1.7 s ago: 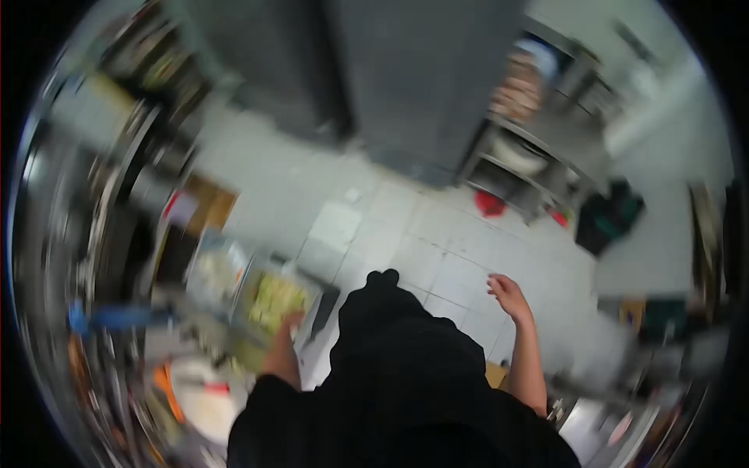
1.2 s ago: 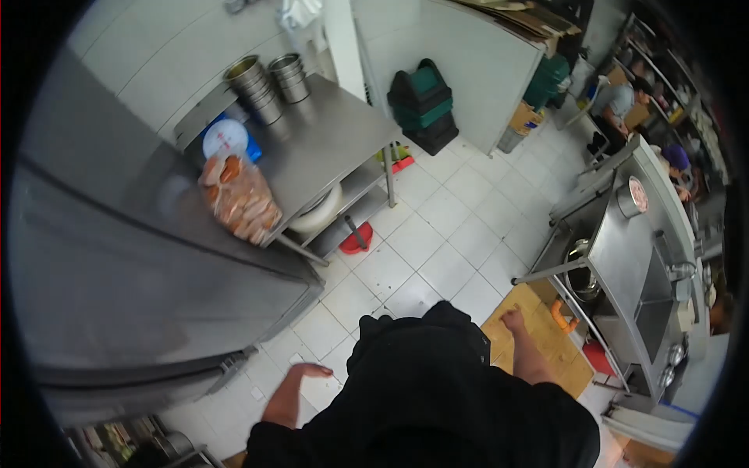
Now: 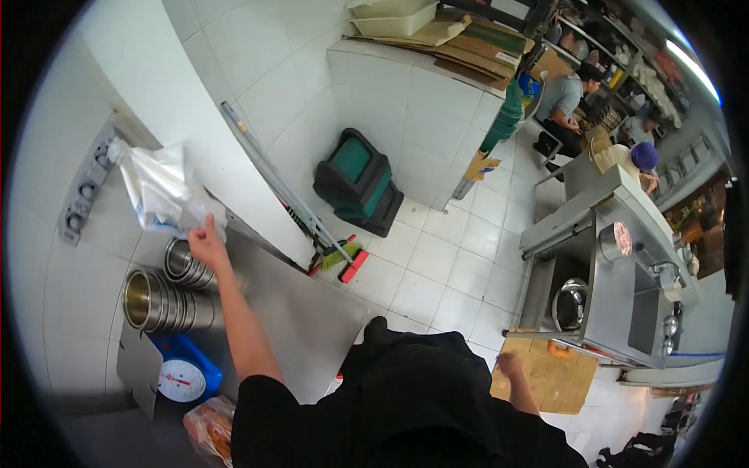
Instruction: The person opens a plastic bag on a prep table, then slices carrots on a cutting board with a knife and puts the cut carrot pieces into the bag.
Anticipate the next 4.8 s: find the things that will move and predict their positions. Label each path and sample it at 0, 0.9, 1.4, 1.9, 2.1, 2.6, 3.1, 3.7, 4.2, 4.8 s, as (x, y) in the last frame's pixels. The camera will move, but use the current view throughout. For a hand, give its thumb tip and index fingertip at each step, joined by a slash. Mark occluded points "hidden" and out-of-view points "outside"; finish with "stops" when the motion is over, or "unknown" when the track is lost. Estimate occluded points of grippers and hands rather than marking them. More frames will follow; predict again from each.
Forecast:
clear plastic bag: (181, 201) (464, 274) (551, 416) (579, 430) (571, 457) outside outside hidden outside outside
left hand: (207, 213)/(204, 230) (429, 292)/(427, 281) (557, 395)/(565, 371) (568, 429)/(584, 427) (573, 455)/(569, 452) outside outside outside outside outside
right hand: (497, 356)/(498, 361) (489, 288)/(479, 293) (573, 420)/(578, 412) (579, 447)/(582, 441) outside outside unknown

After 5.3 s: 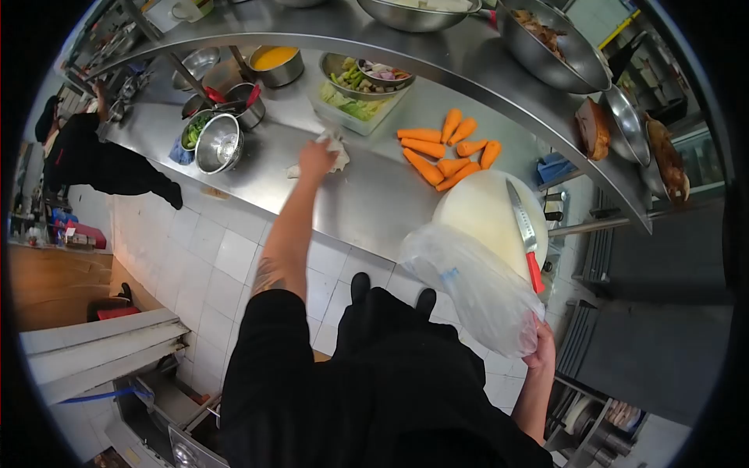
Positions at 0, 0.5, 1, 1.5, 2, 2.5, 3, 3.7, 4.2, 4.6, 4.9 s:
clear plastic bag: (474, 287) (486, 326) (479, 326) (453, 233) (426, 211) (412, 224) (417, 226) (367, 187) (362, 199) (361, 198) (369, 191)
crumpled white cloth: (326, 156) (242, 291) (253, 236) (267, 171) stops
left hand: (332, 156)/(331, 143) (239, 294)/(247, 287) (242, 256)/(253, 242) (396, 207)/(381, 157) (338, 205)/(345, 182) (331, 197)/(337, 188) (312, 208)/(320, 193) (328, 195)/(317, 164) (319, 216)/(324, 182) (337, 209)/(350, 181) (339, 215)/(358, 177)
right hand: (532, 317)/(524, 308) (539, 345)/(532, 335) (509, 315)/(499, 299) (511, 232)/(491, 221) (504, 219)/(496, 199) (485, 218)/(480, 198) (502, 221)/(486, 208) (423, 201)/(422, 194) (414, 214)/(418, 196) (379, 219)/(383, 201) (399, 220)/(400, 178)

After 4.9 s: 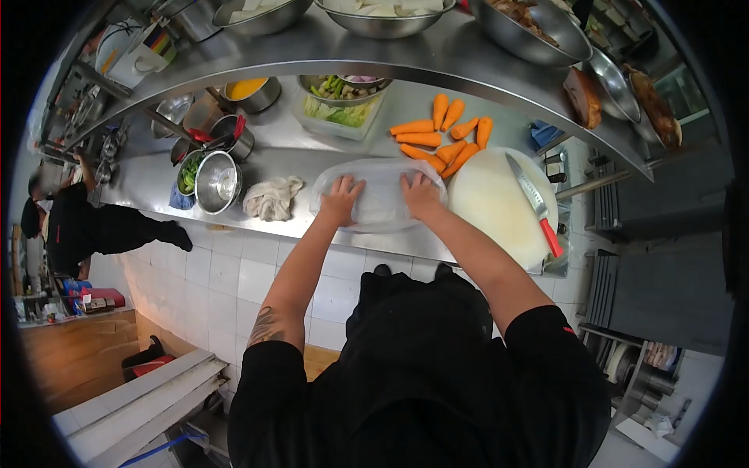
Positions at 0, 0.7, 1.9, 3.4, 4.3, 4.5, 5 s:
red-handled kitchen knife: (535, 201) (535, 201) (557, 236) (542, 240) (540, 240) (535, 239) (548, 258)
peeled orange carrot: (423, 157) (423, 157) (422, 161) (499, 226) stops
left hand: (353, 225)/(363, 184) (361, 237)/(367, 191) (433, 167)/(427, 153) (495, 244)/(511, 223) (497, 244)/(510, 218) (498, 243)/(508, 217) (502, 239)/(511, 217)
right hand: (412, 216)/(404, 175) (409, 231)/(399, 192) (555, 262)/(553, 246) (547, 268)/(549, 259) (545, 272)/(547, 260) (541, 273)/(545, 264) (542, 276)/(543, 266)

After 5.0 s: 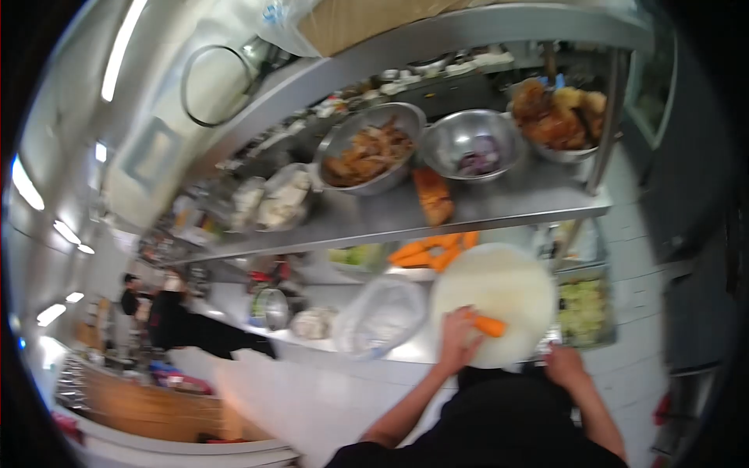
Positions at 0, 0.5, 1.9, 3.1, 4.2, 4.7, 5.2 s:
red-handled kitchen knife: (550, 339) (532, 327) (513, 322) (515, 331) (509, 328) (513, 335) (502, 330)
left hand: (481, 336)/(478, 315) (484, 338)/(477, 313) (484, 334)/(495, 328) stops
right hand: (546, 360)/(549, 348) (545, 355)/(549, 344) (534, 344)/(538, 339) (536, 354)/(542, 348) (529, 354)/(535, 347) (529, 359)/(535, 352) (518, 354)/(525, 348)

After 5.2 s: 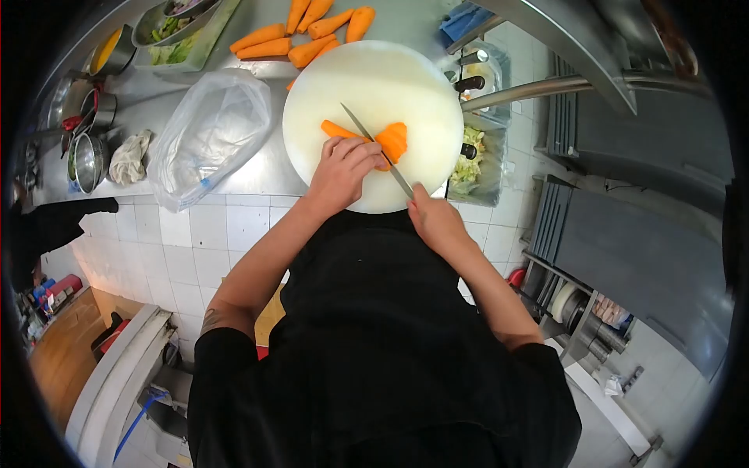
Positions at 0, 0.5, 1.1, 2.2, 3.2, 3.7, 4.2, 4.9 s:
red-handled kitchen knife: (390, 165) (381, 155) (413, 197) (387, 162) (385, 162) (410, 197) (387, 164) (398, 176)
right hand: (410, 204)/(419, 198) (401, 193)/(410, 188) (440, 247)/(450, 243) (410, 202)/(418, 197) (406, 205)/(414, 200) (435, 244)/(443, 241) (412, 206)/(420, 200) (421, 221)/(432, 218)

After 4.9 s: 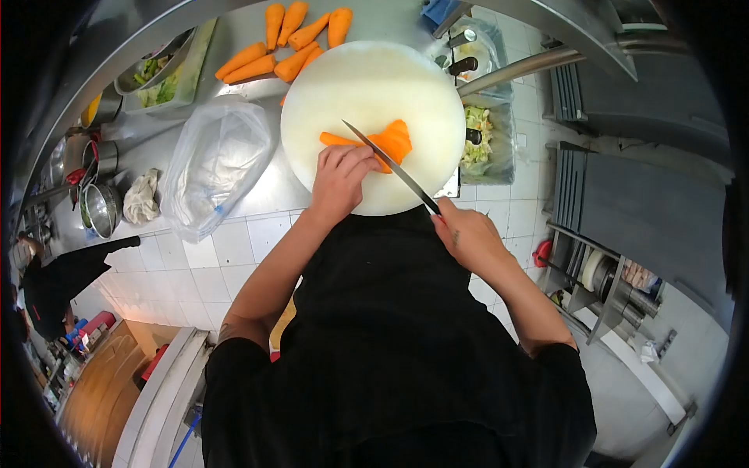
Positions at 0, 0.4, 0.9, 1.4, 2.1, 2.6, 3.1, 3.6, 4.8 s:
red-handled kitchen knife: (404, 175) (380, 160) (416, 193) (393, 170) (380, 163) (411, 195) (383, 167) (386, 177) (392, 179)
right hand: (434, 218)/(444, 213) (410, 200)/(419, 196) (447, 238)/(458, 234) (421, 212)/(431, 205) (408, 205)/(416, 200) (441, 240)/(451, 236) (409, 207)/(419, 201) (418, 221)/(427, 216) (425, 225)/(434, 221)

